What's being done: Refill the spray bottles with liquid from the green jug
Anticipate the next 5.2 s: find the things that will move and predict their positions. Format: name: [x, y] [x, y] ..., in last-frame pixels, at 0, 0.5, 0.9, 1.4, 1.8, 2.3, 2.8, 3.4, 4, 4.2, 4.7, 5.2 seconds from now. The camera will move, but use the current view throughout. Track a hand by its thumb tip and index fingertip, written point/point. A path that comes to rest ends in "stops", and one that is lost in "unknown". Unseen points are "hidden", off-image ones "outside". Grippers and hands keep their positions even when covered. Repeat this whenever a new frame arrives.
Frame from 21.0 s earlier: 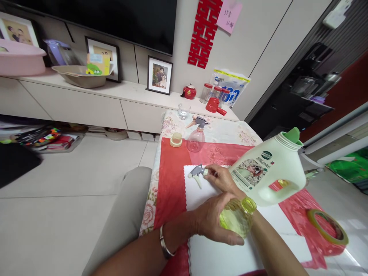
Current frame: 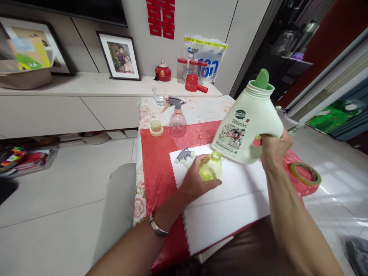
pale green detergent jug: [253, 134] [242, 127] [243, 128] [249, 129] stops
yellow-green spray bottle body: [211, 169] [211, 171] [215, 174] stops
grey and pale green trigger spray head: [184, 156] [184, 156] [185, 155] [184, 153] [182, 156] [181, 156] [175, 147] [223, 182] outside [324, 159] [255, 158] [222, 151]
left hand: [222, 182]/[209, 157] [214, 172]/[208, 154] [190, 155]/[188, 149] [190, 166]/[190, 154] [182, 169]/[189, 165] [180, 163]/[184, 161] [183, 149]/[173, 144] [239, 184]/[228, 163] [204, 161]/[206, 154] [200, 160]/[201, 155] [205, 169]/[207, 160] [216, 168]/[217, 154]

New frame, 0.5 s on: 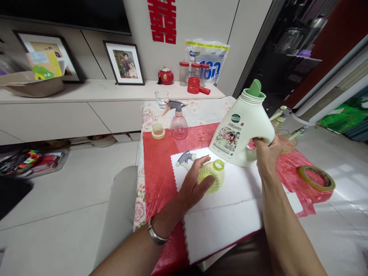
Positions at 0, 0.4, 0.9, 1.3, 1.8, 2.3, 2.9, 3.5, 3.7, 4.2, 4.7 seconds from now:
pale green detergent jug: [243, 129] [245, 131] [251, 131] stops
grey and pale green trigger spray head: [185, 159] [186, 158] [186, 156] [184, 159] [182, 159] [175, 150] [223, 188] outside [334, 164] [257, 162] [223, 154]
left hand: [214, 176]/[209, 157] [190, 158]/[189, 152] [191, 169]/[192, 157] [183, 173]/[191, 168] [180, 166]/[185, 164] [180, 153]/[172, 147] [235, 192]/[226, 169] [201, 166]/[204, 158] [198, 165]/[200, 159] [204, 173]/[206, 163] [216, 172]/[217, 158]
right hand: [254, 138]/[258, 136] [253, 146]/[255, 138] [310, 151]/[324, 140] outside outside outside [254, 192]/[244, 178] [352, 175]/[364, 162] unknown

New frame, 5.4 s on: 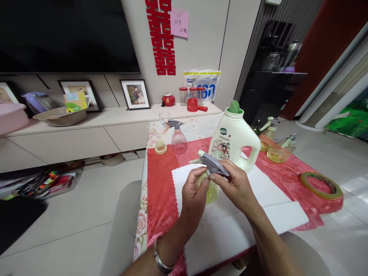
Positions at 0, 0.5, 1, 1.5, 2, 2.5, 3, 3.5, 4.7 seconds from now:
grey and pale green trigger spray head: [212, 164] [211, 164] [210, 165] [211, 167] [210, 167] [212, 164] [213, 167] [215, 171] [206, 174]
right hand: [211, 173]/[212, 172] [211, 175]/[210, 172] [212, 176]/[209, 174] [211, 179]/[214, 173] [211, 180]/[212, 174] [212, 178]/[214, 186] [213, 179]/[205, 172] stops

